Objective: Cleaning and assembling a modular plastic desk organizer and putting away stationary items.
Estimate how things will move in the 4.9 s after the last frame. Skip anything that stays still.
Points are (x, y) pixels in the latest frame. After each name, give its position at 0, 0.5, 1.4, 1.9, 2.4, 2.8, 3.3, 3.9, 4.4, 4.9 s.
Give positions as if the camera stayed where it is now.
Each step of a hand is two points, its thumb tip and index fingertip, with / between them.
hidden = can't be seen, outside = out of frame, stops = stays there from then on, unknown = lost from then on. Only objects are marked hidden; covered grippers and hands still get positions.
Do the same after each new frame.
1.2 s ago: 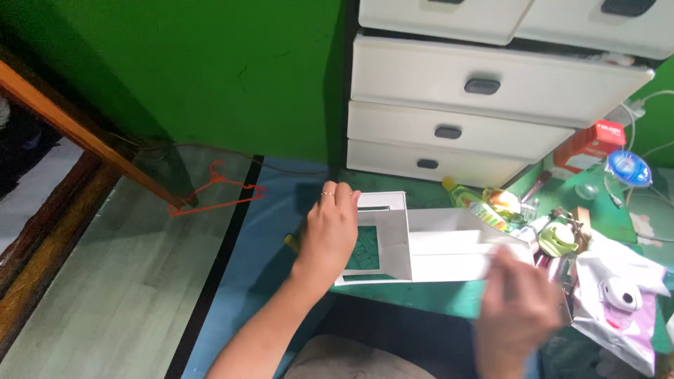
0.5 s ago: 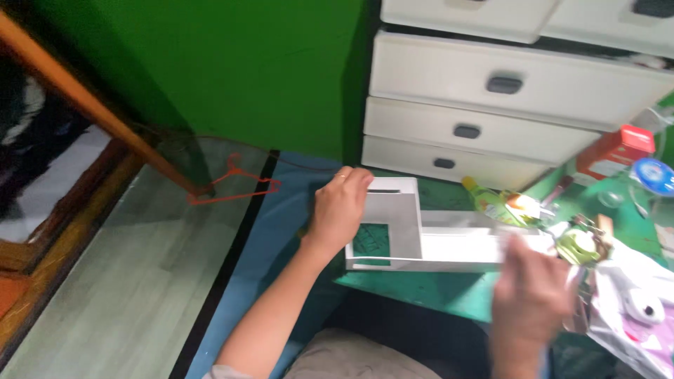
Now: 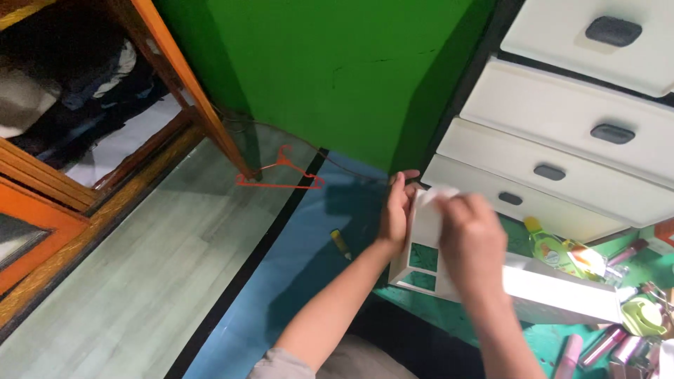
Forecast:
white plastic desk organizer: (505, 272) (486, 255) (561, 279) (543, 300) (486, 278) (502, 257) (507, 277) (495, 238) (459, 225) (480, 231)
white cleaning wipe: (435, 200) (664, 276) (525, 254) (665, 281) (602, 262) (490, 245) (501, 208) (503, 263) (550, 299) (443, 294)
left hand: (403, 176)/(417, 172) (424, 190)/(412, 177) (488, 326)/(481, 270) (482, 332)/(484, 283) (390, 250)/(415, 230) (443, 229)/(441, 178) (420, 231)/(426, 196) (452, 223)/(441, 169) (415, 178)/(409, 158) (446, 199)/(431, 172)
right hand: (438, 222)/(426, 205) outside (529, 302)/(526, 274) (609, 313)/(620, 266) (550, 319)/(585, 279) (443, 322)/(459, 270) (420, 273)/(449, 216) (450, 317)/(475, 283) (546, 311)/(529, 289) (403, 293)/(405, 283)

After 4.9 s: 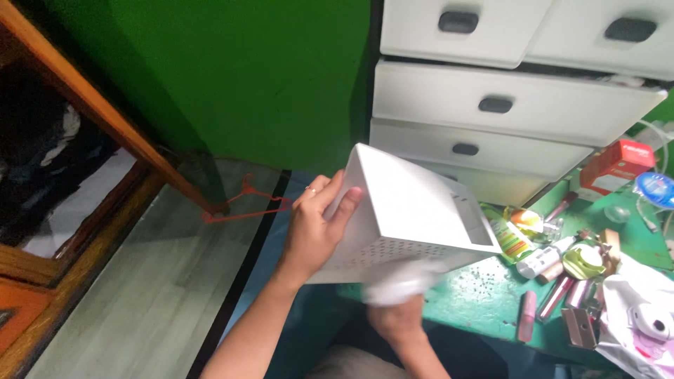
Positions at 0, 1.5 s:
white plastic desk organizer: (400, 216) (434, 256)
white cleaning wipe: (400, 282) (544, 329)
left hand: (362, 193)/(351, 171) (492, 285)/(489, 248)
right hand: (363, 290)/(364, 280) (558, 321)/(560, 312)

